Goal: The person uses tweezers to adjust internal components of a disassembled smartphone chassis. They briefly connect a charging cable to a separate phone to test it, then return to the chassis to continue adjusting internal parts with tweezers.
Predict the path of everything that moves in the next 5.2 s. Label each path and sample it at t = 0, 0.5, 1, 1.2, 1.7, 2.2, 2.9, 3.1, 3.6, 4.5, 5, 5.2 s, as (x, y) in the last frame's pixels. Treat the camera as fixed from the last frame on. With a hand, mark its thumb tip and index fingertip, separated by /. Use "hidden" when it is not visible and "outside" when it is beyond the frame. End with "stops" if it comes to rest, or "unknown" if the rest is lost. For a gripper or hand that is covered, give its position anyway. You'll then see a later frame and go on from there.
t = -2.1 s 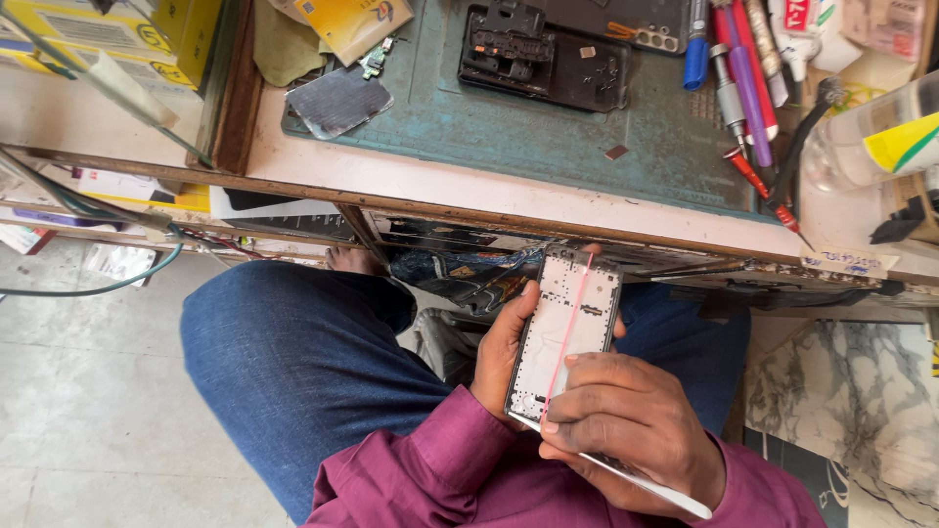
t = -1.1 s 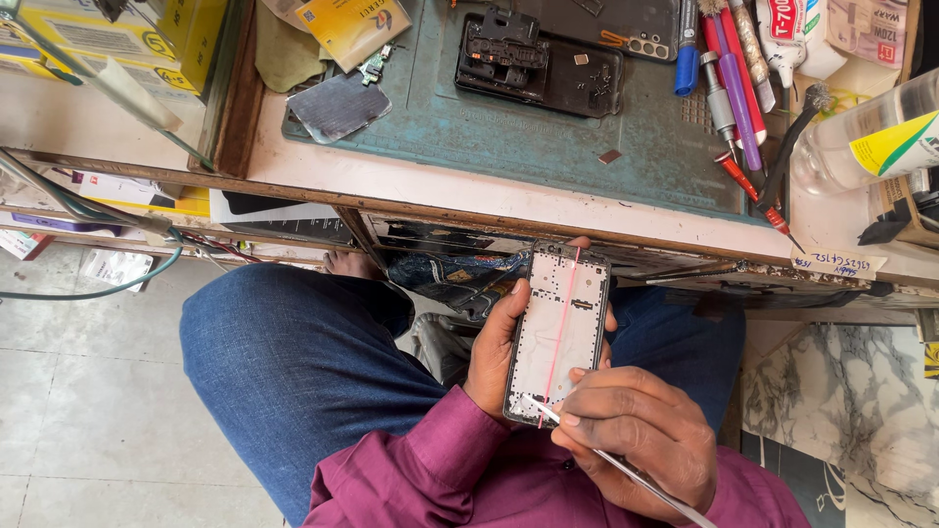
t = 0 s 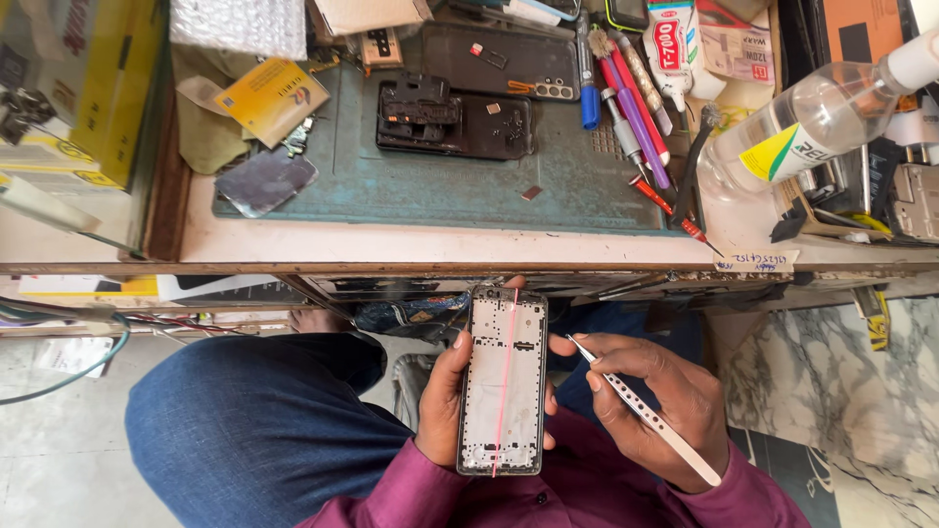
smartphone chassis with pink rubber band: (503, 381) (498, 374) (513, 376) (510, 375) (514, 374) (504, 360) (508, 371) (508, 370) (506, 366) (500, 388) (504, 378) (511, 380)
metal tweezers: (646, 412) (644, 411) (647, 454) (587, 494) (564, 502) (544, 496) (567, 497) (565, 497) (556, 514) (649, 405) (669, 408) (606, 472)
left hand: (458, 329)/(513, 281) (454, 321)/(505, 273) (470, 316)/(533, 277) (470, 315)/(533, 277) (474, 316)/(536, 278) (458, 313)/(530, 301) (464, 318)/(522, 274) (463, 318)/(522, 274) (461, 318)/(518, 273) (456, 330)/(520, 287) (451, 322)/(513, 277) (456, 315)/(527, 281)
right hand: (592, 375)/(603, 358) (595, 385)/(596, 363) (599, 474)/(576, 417) (533, 494)/(523, 456) (517, 496)/(510, 471) (510, 483)/(509, 466) (515, 493)/(519, 471) (514, 496)/(516, 473) (511, 492)/(512, 475) (603, 386)/(618, 364) (619, 394)/(628, 367) (554, 457)/(558, 429)

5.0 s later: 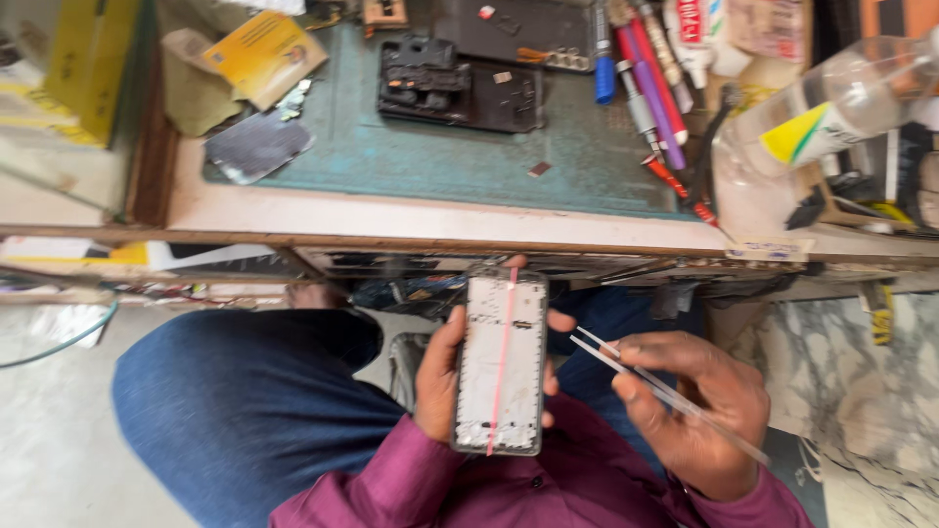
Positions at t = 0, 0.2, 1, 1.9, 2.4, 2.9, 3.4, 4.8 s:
smartphone chassis with pink rubber band: (502, 361) (509, 363) (514, 364) (506, 370) (508, 364) (507, 369) (506, 319) (485, 273)
metal tweezers: (669, 396) (603, 458) (562, 469) (556, 462) (547, 453) (556, 458) (529, 366) (545, 315)
left hand: (449, 302)/(515, 258) (455, 295)/(529, 263) (470, 295)/(541, 267) (467, 305)/(530, 279) (468, 304)/(531, 277) (468, 306)/(531, 283) (459, 276)/(510, 256) (416, 235)/(461, 195)
right hand: (619, 380)/(629, 354) (551, 442)/(556, 414) (507, 452)/(508, 430) (502, 452)/(508, 435) (503, 435)/(506, 418) (508, 452)/(514, 436) (517, 373)/(517, 357) (530, 322)/(525, 293)

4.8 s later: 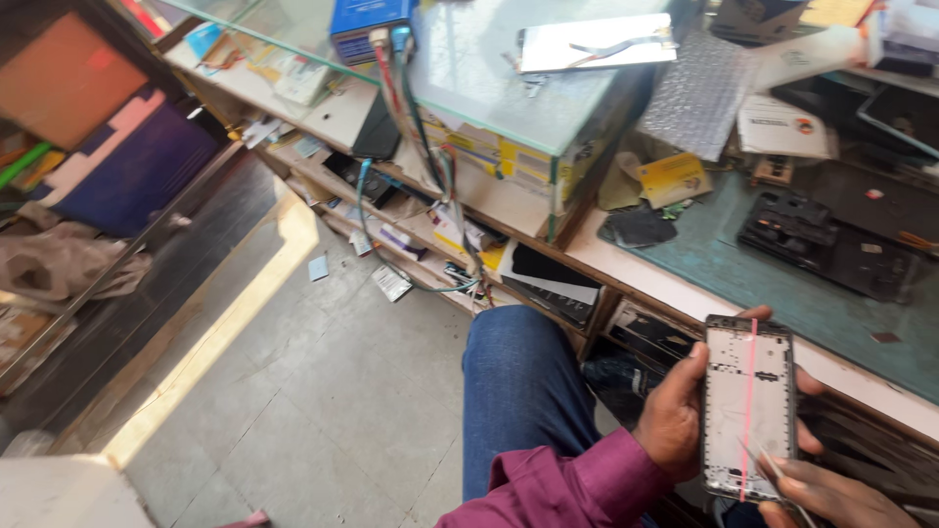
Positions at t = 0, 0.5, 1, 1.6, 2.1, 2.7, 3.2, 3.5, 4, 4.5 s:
smartphone chassis with pink rubber band: (750, 409) (737, 420) (752, 412) (755, 422) (722, 444) (727, 444) (726, 438) stops
metal tweezers: (789, 503) (786, 521) (786, 476) (784, 483) outside outside outside outside outside outside
left hand: (694, 341)/(756, 329) (675, 339)/(758, 339) (690, 336)/(770, 338) (705, 347)/(778, 354) (671, 351)/(768, 348) (679, 352)/(777, 349) (670, 350)/(769, 343) (669, 352)/(761, 339) stops
right hand: (762, 498)/(773, 463) (767, 524)/(782, 479) (768, 478)/(778, 443) (765, 486)/(770, 448) (734, 517)/(755, 497) (698, 520)/(718, 519) (691, 517)/(705, 523) (682, 508)/(695, 508) (691, 505)/(707, 512) (692, 483)/(701, 472)

